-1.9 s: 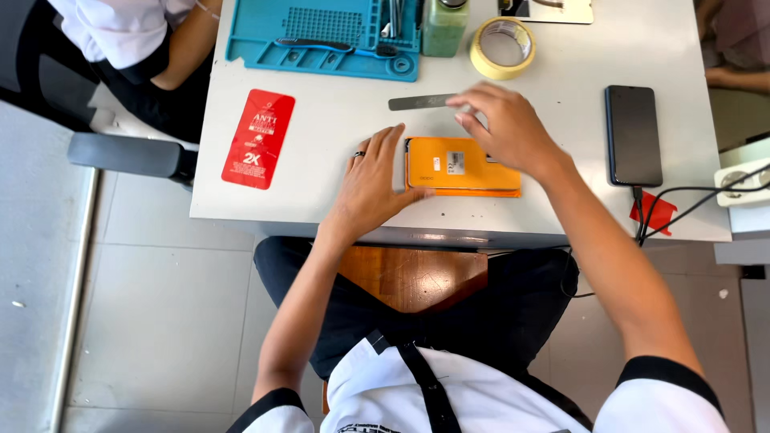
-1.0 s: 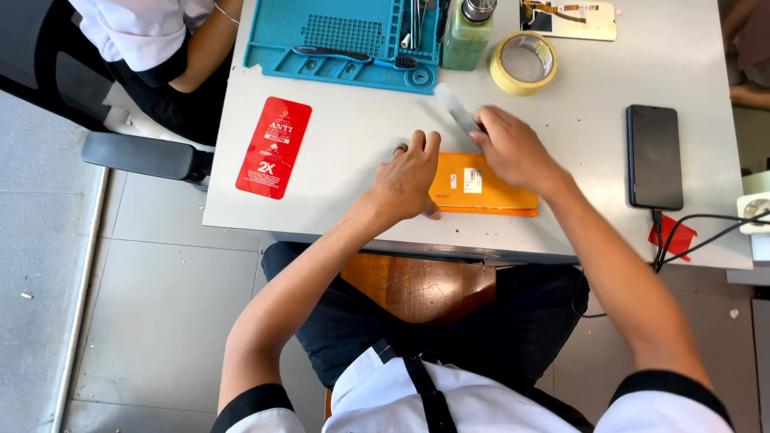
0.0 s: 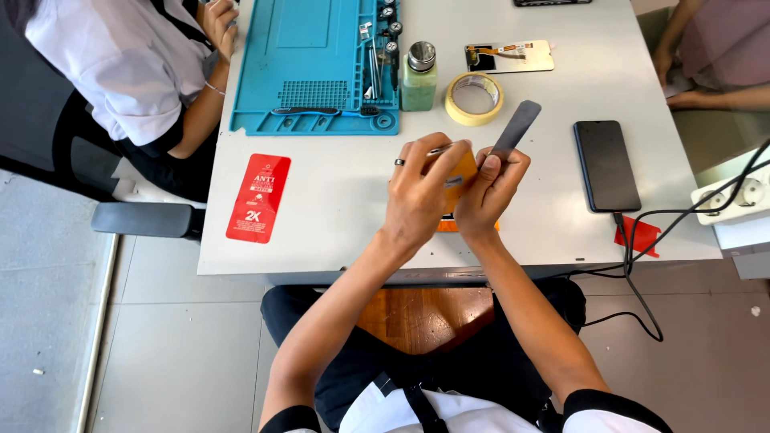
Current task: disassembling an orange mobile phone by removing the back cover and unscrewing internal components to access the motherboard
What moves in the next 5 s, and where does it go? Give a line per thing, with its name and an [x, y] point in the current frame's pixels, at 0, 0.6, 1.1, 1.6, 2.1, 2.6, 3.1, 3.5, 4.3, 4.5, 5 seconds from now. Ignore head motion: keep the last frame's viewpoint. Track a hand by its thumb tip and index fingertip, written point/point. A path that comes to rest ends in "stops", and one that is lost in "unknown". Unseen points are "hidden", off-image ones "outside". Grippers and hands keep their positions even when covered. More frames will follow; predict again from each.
orange mobile phone: [455, 172] [465, 155] [464, 150] [475, 157] [463, 165] [464, 162] [453, 165] [443, 167] [464, 160] [460, 152] [338, 208]
flat metal pry tool: [513, 132] [514, 122] [572, 124] [561, 130] [524, 127] [478, 128] [451, 131] [414, 152] [464, 90] [539, 35] [510, 109]
left hand: [437, 151]/[466, 144] [488, 146]/[496, 143] [486, 141]/[473, 149] [494, 148]/[488, 156] [495, 161]/[450, 127] [489, 158]/[458, 127] [487, 170]/[437, 145] [477, 166]/[443, 156] [506, 168]/[451, 146] [491, 157]/[439, 145] [323, 192]/[315, 164]
right hand: [498, 159]/[486, 159] [499, 152]/[485, 151] [539, 137]/[537, 143] [511, 139]/[521, 143] [478, 140]/[496, 147] [456, 139]/[478, 144] [437, 143]/[464, 149] [422, 152]/[446, 152] [444, 138]/[467, 134] [529, 84]/[537, 81] [443, 162]/[447, 139]

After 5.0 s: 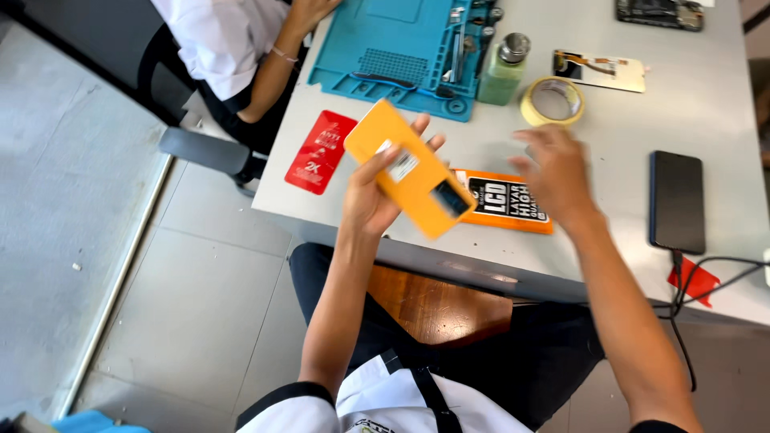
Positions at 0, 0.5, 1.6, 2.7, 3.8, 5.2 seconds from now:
orange mobile phone: [408, 168] [283, 270] [520, 161] [523, 174] [502, 180] [526, 197]
flat metal pry tool: [608, 110] [564, 160] stops
red plastic card: [320, 152] [331, 193] [724, 106] [543, 115] [585, 174] [661, 196]
left hand: [398, 150]/[394, 124] [240, 242]/[286, 212] [513, 112]/[572, 138] [527, 120]/[568, 135] [468, 147]/[465, 159] [495, 176]/[489, 181]
right hand: [508, 155]/[518, 134] [328, 230]/[305, 210] [627, 146]/[646, 139] [541, 133]/[549, 109] [555, 193]/[575, 180] [583, 212]/[617, 195]

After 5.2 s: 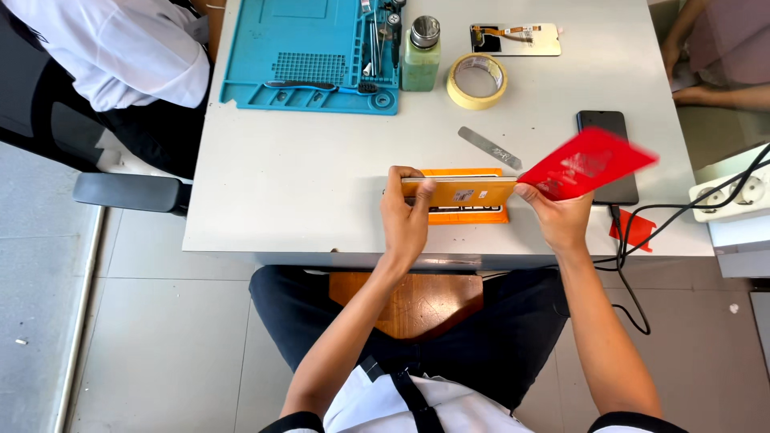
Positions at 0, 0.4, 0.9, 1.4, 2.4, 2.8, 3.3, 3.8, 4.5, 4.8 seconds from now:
orange mobile phone: [457, 191] [457, 196] [457, 193] [456, 194] [453, 197] [451, 201] [449, 202] [453, 202] [449, 174] [452, 164]
red plastic card: [586, 164] [587, 168] [569, 187] [573, 190] [503, 184] [488, 190] [419, 189] [388, 196] [503, 149] [574, 127]
left hand: [422, 177]/[418, 181] [442, 198]/[418, 186] [443, 196]/[418, 187] [441, 199]/[418, 189] [445, 202]/[420, 191] [444, 201]/[422, 190] [441, 205]/[424, 190] [437, 198]/[426, 188] [429, 204]/[411, 168] [489, 187]/[429, 117]
right hand: [518, 192]/[546, 170] [515, 189]/[534, 179] [511, 188]/[525, 187] [509, 191]/[520, 188] [468, 195]/[480, 192] [461, 191]/[470, 195] [423, 192]/[433, 196] [407, 194]/[426, 196] [447, 156]/[456, 151] [477, 147]/[512, 134]

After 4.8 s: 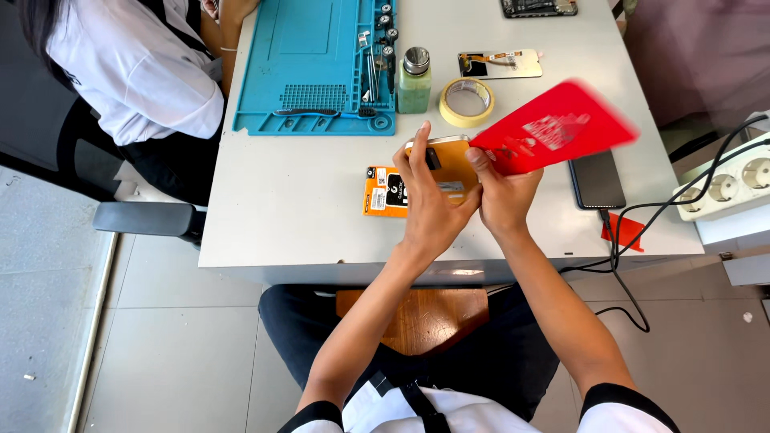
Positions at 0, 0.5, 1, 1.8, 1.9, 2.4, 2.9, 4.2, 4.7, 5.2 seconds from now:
orange mobile phone: [446, 166] [432, 160] [433, 160] [430, 158] [430, 153] [424, 151] [427, 153] [425, 145] [433, 150] [436, 157]
red plastic card: [553, 127] [523, 137] [517, 135] [496, 156] [487, 145] [457, 150] [455, 161] [447, 168] [455, 127] [424, 145]
left hand: [482, 185]/[423, 124] [455, 165]/[432, 127] [452, 166]/[440, 132] [450, 164]/[438, 132] [451, 164]/[439, 130] [451, 167]/[440, 134] [455, 161]/[444, 143] [464, 162]/[442, 133] [454, 164]/[406, 114] [451, 166]/[412, 122]
right hand: [469, 151]/[499, 137] [456, 156]/[479, 137] [457, 154]/[471, 149] [448, 148]/[461, 150] [455, 137]/[472, 152] [454, 140]/[463, 142] [454, 147]/[462, 147] [451, 141]/[466, 144] [444, 127]/[465, 132] [431, 133]/[445, 136]

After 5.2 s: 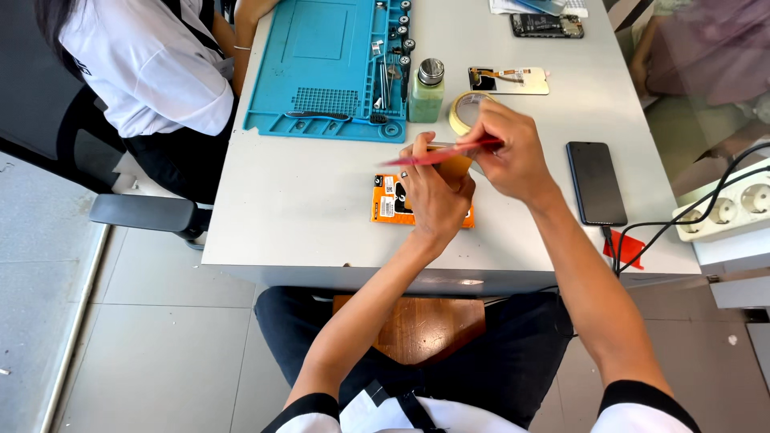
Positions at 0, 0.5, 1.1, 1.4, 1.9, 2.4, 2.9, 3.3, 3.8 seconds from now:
orange mobile phone: [450, 166] [448, 169] [419, 177] [486, 153] [543, 164] [456, 180] [457, 158] [448, 175] [449, 165]
red plastic card: [443, 154] [477, 107] [443, 208] [448, 198] [440, 175] [386, 165] [450, 198] [493, 169] [459, 165]
left hand: [463, 176]/[430, 131] [464, 179]/[421, 132] [400, 148]/[375, 148] [439, 164]/[417, 151] [439, 196]/[421, 164] [351, 118]/[396, 132] [422, 156]/[428, 158] [439, 155]/[444, 129] [469, 170]/[435, 133]
right hand: [450, 143]/[465, 147] [460, 133]/[472, 98] [469, 216]/[464, 163] [520, 158]/[520, 155] [576, 154]/[577, 156] [461, 167]/[465, 161] [451, 200]/[451, 152] [468, 175]/[460, 173] [488, 163]/[472, 168]

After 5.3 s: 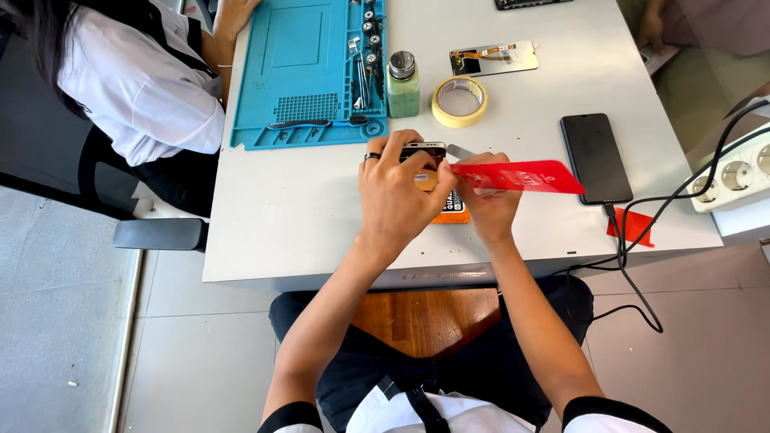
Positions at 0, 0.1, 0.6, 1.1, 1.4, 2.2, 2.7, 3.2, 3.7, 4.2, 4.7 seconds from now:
orange mobile phone: [423, 165] [421, 167] [419, 171] [426, 171] [428, 171] [431, 154] [425, 116] [412, 131] [403, 152] [389, 140] [414, 155]
orange phone back cover: hidden hidden hidden hidden hidden hidden [435, 134] [432, 160] [448, 172] [451, 208] [464, 171]
red plastic card: [517, 177] [515, 164] [503, 177] [518, 179] [516, 173] [451, 139] stops
left hand: [444, 165]/[430, 175] [439, 170]/[430, 178] [438, 183]/[428, 186] [444, 181]/[435, 183] [450, 183]/[431, 183] [457, 165]/[429, 177] [435, 65]/[385, 107] [402, 114]/[446, 139] [398, 115]/[429, 138] [377, 102]/[416, 122] [408, 120]/[447, 147]
right hand: [457, 171]/[486, 151] [448, 178]/[466, 159] [441, 180]/[446, 175] [452, 184]/[454, 183] [455, 188]/[453, 183] [442, 189]/[449, 151] [439, 133]/[449, 111] [434, 148]/[453, 141] [464, 156]/[468, 161] [471, 212]/[478, 212] [490, 162]/[505, 154]

